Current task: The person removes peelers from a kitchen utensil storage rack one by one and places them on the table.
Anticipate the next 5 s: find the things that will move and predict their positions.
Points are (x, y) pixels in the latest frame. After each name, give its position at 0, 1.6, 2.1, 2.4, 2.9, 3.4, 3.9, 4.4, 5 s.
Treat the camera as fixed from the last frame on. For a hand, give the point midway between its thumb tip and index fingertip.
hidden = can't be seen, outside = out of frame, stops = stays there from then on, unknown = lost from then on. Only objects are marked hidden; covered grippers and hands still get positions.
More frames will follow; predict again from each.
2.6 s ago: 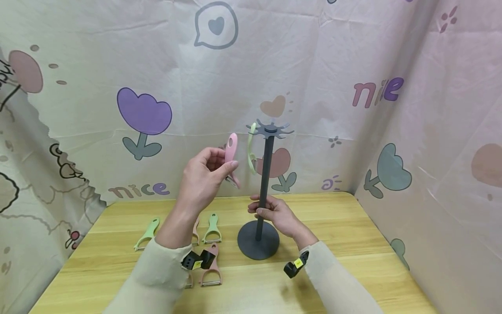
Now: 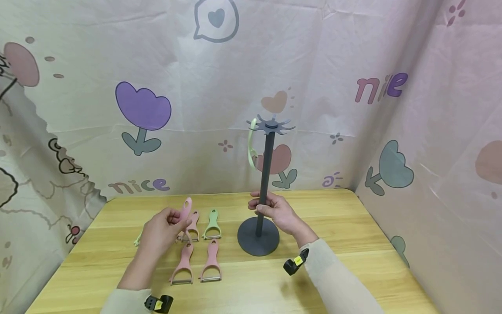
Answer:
pink peeler: (185, 218) (160, 262) (160, 263) (160, 263) (160, 263) (159, 264) (159, 264) (159, 264) hidden
left hand: (179, 220) (152, 262) unknown

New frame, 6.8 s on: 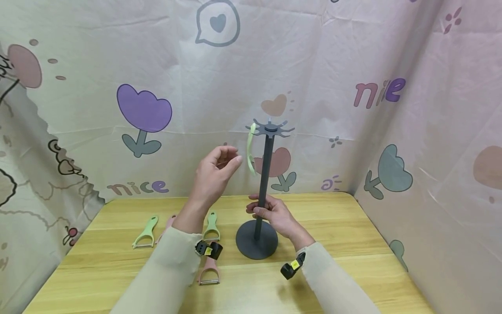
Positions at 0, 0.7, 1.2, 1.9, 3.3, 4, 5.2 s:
light green peeler: (249, 148) (250, 147) (250, 147) (248, 144) (225, 151) (208, 170) (178, 208)
left hand: (235, 155) (246, 147) (247, 148) (245, 145) (220, 153) (203, 172) (172, 212)

